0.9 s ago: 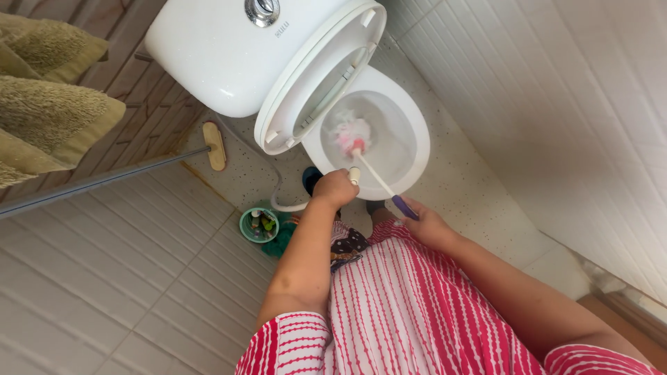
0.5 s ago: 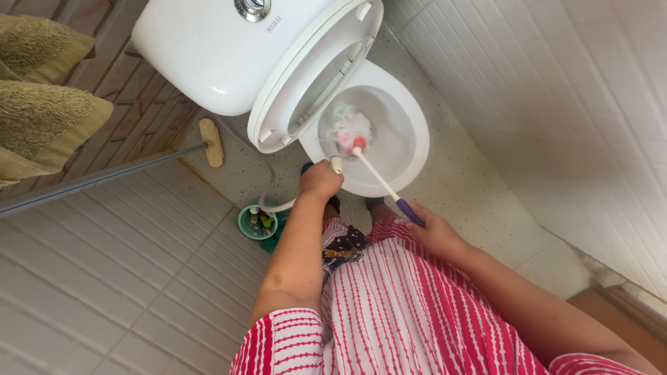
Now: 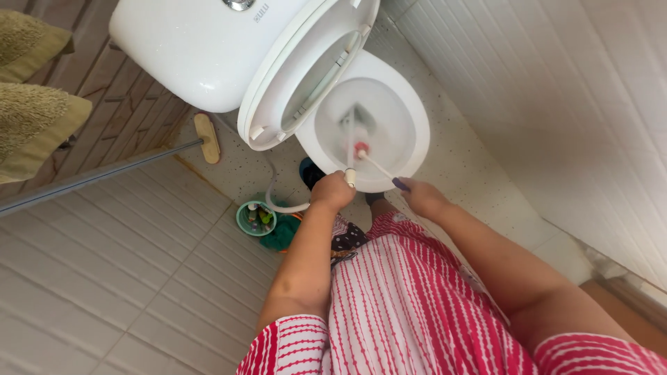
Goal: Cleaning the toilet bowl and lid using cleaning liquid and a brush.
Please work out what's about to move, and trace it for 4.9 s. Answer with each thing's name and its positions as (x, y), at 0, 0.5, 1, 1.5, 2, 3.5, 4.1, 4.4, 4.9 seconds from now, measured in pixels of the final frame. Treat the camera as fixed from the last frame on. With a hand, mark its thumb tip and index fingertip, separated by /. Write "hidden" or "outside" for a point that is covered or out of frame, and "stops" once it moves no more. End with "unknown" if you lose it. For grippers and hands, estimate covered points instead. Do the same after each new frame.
toilet brush with purple grip: (378, 167) (379, 163) (371, 173) (359, 166) (383, 144) (338, 160) (337, 152) (363, 115) (356, 120)
white bidet sprayer: (349, 178) (347, 179) (349, 186) (337, 171) (328, 169) (311, 174) stops
left hand: (352, 186)/(344, 180) (352, 188)/(343, 184) (349, 191)/(343, 189) (341, 180)/(331, 172) (333, 177)/(324, 169) (318, 182)/(305, 175) stops
right hand: (403, 196)/(399, 182) (399, 197)/(396, 184) (415, 216)/(400, 193) (379, 190)/(378, 194) (396, 194)/(393, 182) (358, 196)/(359, 178) (363, 184)/(359, 160) (386, 155)/(381, 132) (383, 160)/(374, 139)

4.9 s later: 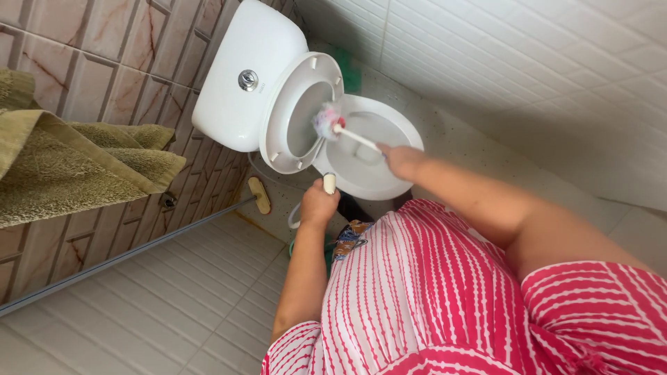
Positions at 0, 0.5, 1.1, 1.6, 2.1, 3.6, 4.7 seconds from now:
toilet brush with purple grip: (357, 139) (344, 168) (369, 119) (353, 139) (347, 143) (369, 138) (340, 104)
white bidet sprayer: (329, 185) (327, 184) (322, 179) (321, 179) (316, 179) (283, 148) (295, 147)
left hand: (334, 190)/(326, 186) (332, 188)/(324, 185) (330, 184)/(321, 183) (328, 183)/(319, 182) (324, 182)/(316, 181) (293, 150)/(286, 151) (301, 150)/(291, 149)
right hand: (387, 163)/(377, 150) (364, 184)/(353, 168) (395, 149)/(388, 129) (383, 176)/(373, 153) (376, 180)/(366, 155) (403, 187)/(392, 162) (343, 136)/(340, 124)

